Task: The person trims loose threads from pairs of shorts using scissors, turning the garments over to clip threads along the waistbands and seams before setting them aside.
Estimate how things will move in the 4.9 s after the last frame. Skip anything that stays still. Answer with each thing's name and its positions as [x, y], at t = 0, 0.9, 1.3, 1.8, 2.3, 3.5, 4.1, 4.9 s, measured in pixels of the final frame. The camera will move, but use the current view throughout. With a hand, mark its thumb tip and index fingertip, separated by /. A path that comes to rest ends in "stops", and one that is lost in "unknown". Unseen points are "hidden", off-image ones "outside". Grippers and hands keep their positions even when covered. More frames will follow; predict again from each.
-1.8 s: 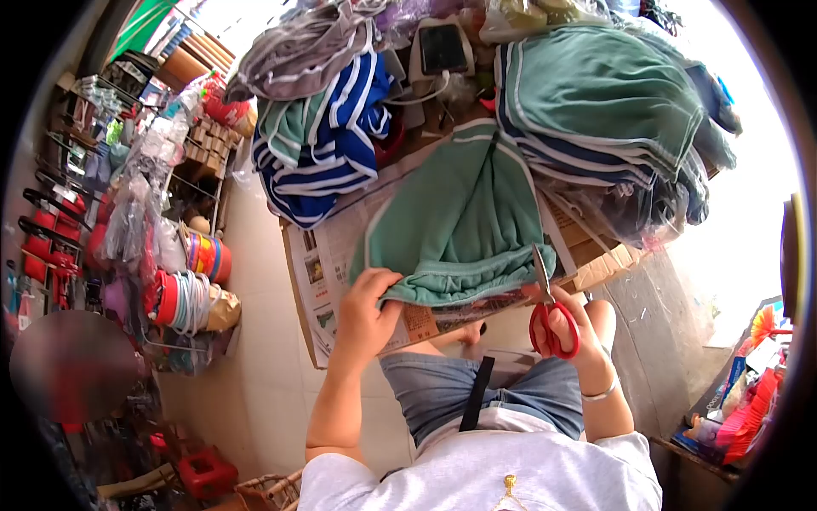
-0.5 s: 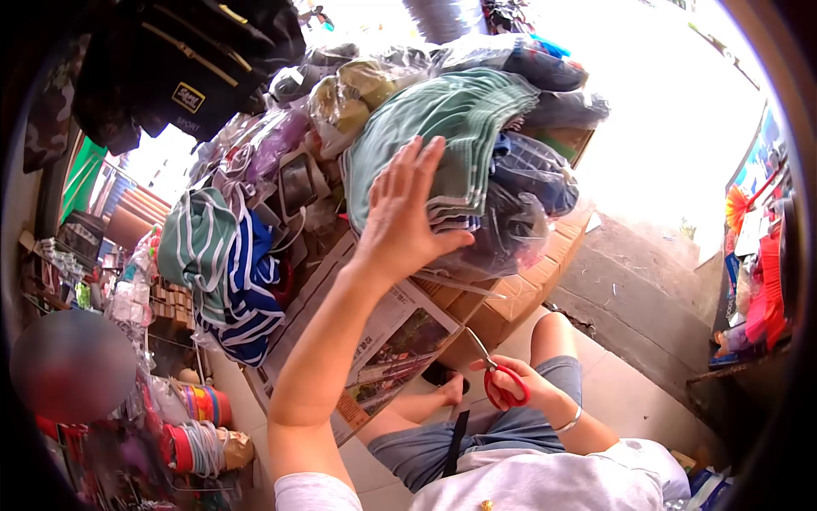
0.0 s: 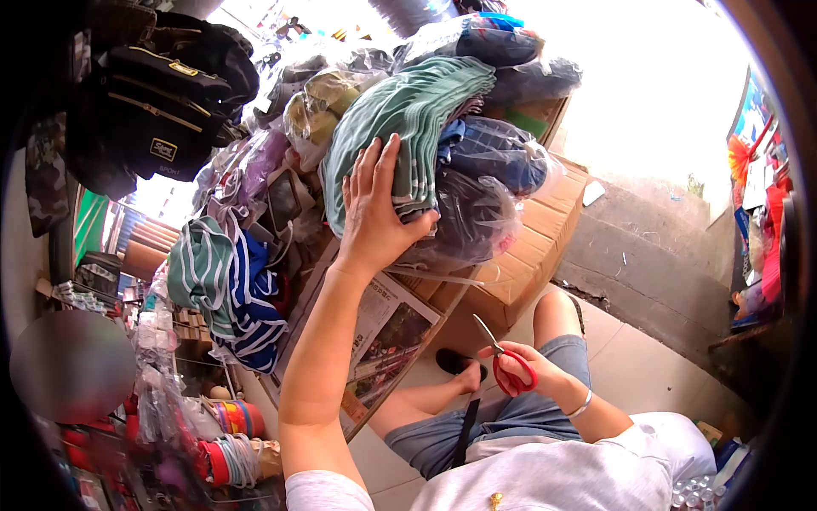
red-handled scissors: [506, 360] [517, 380] [495, 383] [484, 389] [449, 381] [367, 269] [289, 277] [440, 322]
stack of green shorts: [398, 128] [254, 111] [221, 352] [194, 314] [334, 345] [283, 409] [230, 385] [316, 369]
left hand: [428, 216]/[393, 137] [109, 121]/[100, 107] [51, 298]/[38, 271] [77, 353]/[58, 352] [317, 454]/[310, 455] [210, 448]/[212, 434] [197, 450]/[194, 440] [323, 447]/[308, 440]
right hand: [501, 355]/[481, 359] [513, 378]/[490, 378] [489, 383]/[469, 380] [476, 385]/[462, 385] [440, 378]/[434, 375] [344, 267]/[342, 269] [273, 269]/[270, 261] [422, 322]/[419, 307]

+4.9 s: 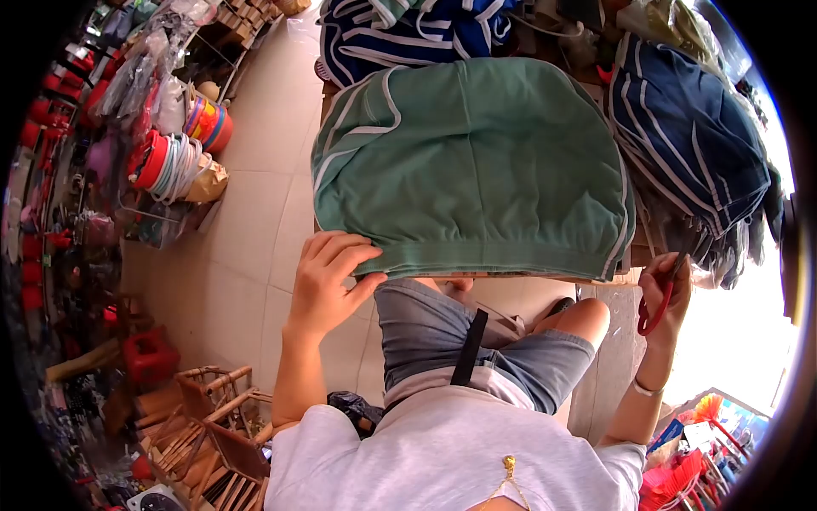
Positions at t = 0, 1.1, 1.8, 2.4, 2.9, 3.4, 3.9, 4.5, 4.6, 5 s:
red-handled scissors: [660, 300] [611, 274] [643, 262] [647, 260] [661, 285] [634, 333] [576, 316] [566, 311] stops
stack of green shorts: [472, 172] [476, 174] [504, 172] [524, 177] [557, 177] [539, 173] stops
left hand: [380, 276]/[372, 253] [359, 238]/[354, 239] [309, 206]/[336, 194] [353, 183]/[369, 176] [548, 237]/[560, 214] [545, 229]/[550, 221] [541, 225]/[541, 219] [543, 228]/[540, 223] stops
right hand: [640, 276]/[654, 265] [588, 274]/[609, 244] [639, 246]/[632, 223] [636, 241]/[635, 219] [645, 266]/[656, 235] [644, 347]/[612, 309] [604, 328]/[544, 318] [580, 304]/[533, 309] stops

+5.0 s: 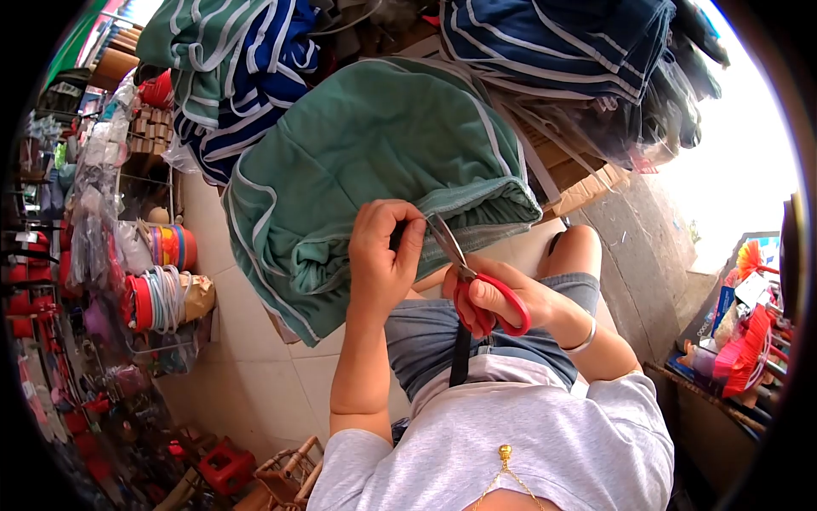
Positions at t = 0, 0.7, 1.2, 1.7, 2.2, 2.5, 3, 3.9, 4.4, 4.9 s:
red-handled scissors: [477, 285] [475, 273] [461, 289] [455, 276] [507, 338] [489, 326] [489, 325] [481, 284] [474, 267] [493, 326]
left hand: [418, 218]/[412, 219] [416, 221]/[410, 222] [397, 214]/[397, 213] [396, 215]/[395, 216] [508, 290]/[514, 279] [484, 216]/[500, 195] [444, 188]/[445, 183] [425, 186]/[421, 188] [423, 187]/[422, 190] [475, 255]/[469, 248]
right hand: [478, 282]/[452, 298] [473, 274]/[453, 284] [468, 284]/[435, 301] [453, 268]/[430, 286] [476, 329]/[457, 330] [483, 335]/[462, 337] [491, 337]/[465, 337] [492, 277]/[452, 291] [477, 249]/[444, 267] [494, 331]/[470, 327]

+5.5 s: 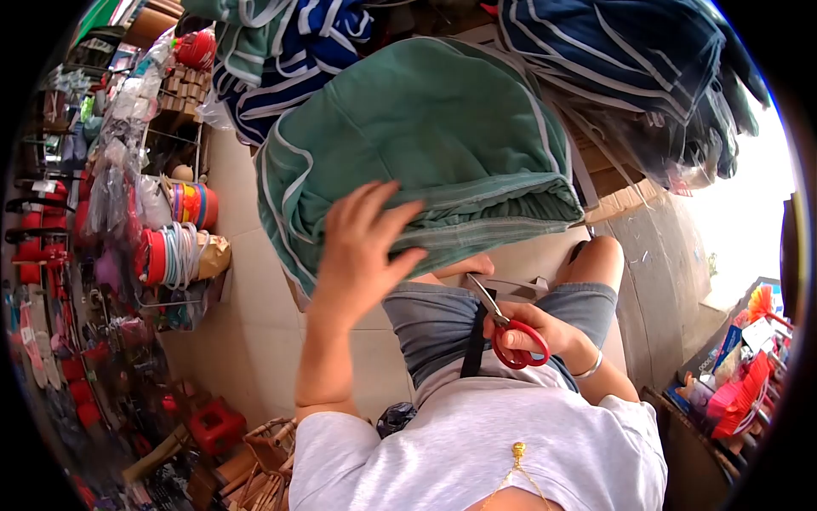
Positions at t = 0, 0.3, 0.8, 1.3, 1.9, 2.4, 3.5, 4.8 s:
red-handled scissors: [509, 331] [510, 331] [517, 333] [514, 330] [515, 320] [509, 323] [550, 276] [475, 259]
stack of green shorts: [415, 156] [420, 161] [420, 166] [427, 173] [417, 168] [411, 170] [406, 156] [398, 154]
left hand: [413, 251]/[416, 210] [360, 223]/[354, 212] [336, 178]/[337, 176] [307, 132]/[305, 128] [404, 272]/[403, 242] [399, 248]/[399, 236] [434, 186]/[440, 167] [420, 185]/[416, 183]
right hand: [501, 341]/[489, 337] [500, 338]/[487, 336] [505, 336]/[493, 338] [505, 335]/[491, 335] [506, 336]/[492, 325] [495, 338]/[484, 326] [570, 254]/[526, 278] [478, 241]/[446, 259]

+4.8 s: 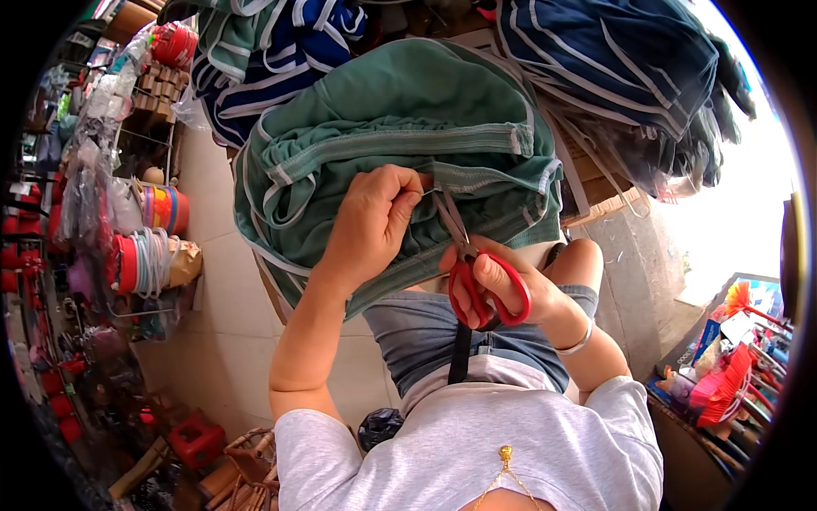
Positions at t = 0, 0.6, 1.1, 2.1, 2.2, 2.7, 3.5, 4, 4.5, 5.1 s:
red-handled scissors: [477, 271] [471, 261] [488, 324] [511, 324] [513, 316] [496, 279] [482, 246] [455, 311] [496, 339] [496, 341]
stack of green shorts: [396, 160] [393, 159] [398, 158] [415, 165] [415, 166] [411, 164] [408, 161] [405, 171] [405, 171] [392, 176]
left hand: [418, 193]/[413, 191] [415, 195]/[410, 193] [464, 258]/[465, 252] [435, 177]/[437, 168] [434, 176]/[436, 168] [426, 174]/[424, 169] [426, 176]/[423, 173] [577, 341]/[586, 312] [368, 255]/[354, 222] [258, 267]/[283, 255]
right hand: [484, 254]/[444, 270] [476, 241]/[440, 259] [485, 328]/[463, 325] [509, 336]/[483, 333] [514, 330]/[483, 327] [513, 274]/[462, 279] [487, 224]/[447, 248] [494, 341]/[472, 345] [494, 345]/[476, 348] [496, 353]/[475, 342]

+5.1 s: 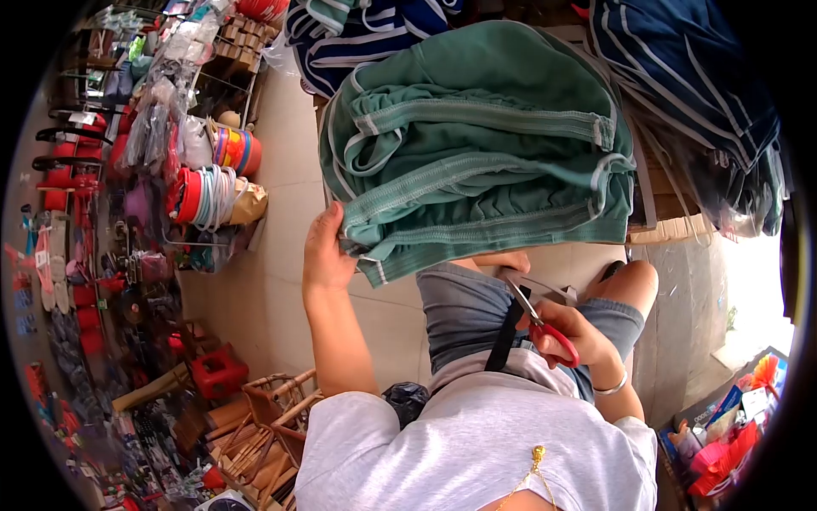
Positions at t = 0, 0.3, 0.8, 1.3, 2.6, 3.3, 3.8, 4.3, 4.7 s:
red-handled scissors: [543, 331] [582, 298] [612, 209] [653, 216] [668, 115] [630, 259] [643, 241] [651, 220] [637, 201]
left hand: [330, 207]/[356, 201] [350, 224]/[348, 181] [342, 214]/[317, 167] [340, 214]/[310, 161] [310, 112]/[301, 64] [429, 275]/[435, 233] [402, 227]/[404, 206] [362, 223]/[362, 216] [328, 199]/[309, 186]
right hand: [540, 342]/[522, 328] [563, 339]/[564, 276] [576, 192]/[612, 173] [639, 209]/[635, 171] [651, 92]/[635, 47] [604, 257]/[620, 224] [618, 227]/[627, 202] [627, 206]/[638, 180] [633, 176]/[629, 155]

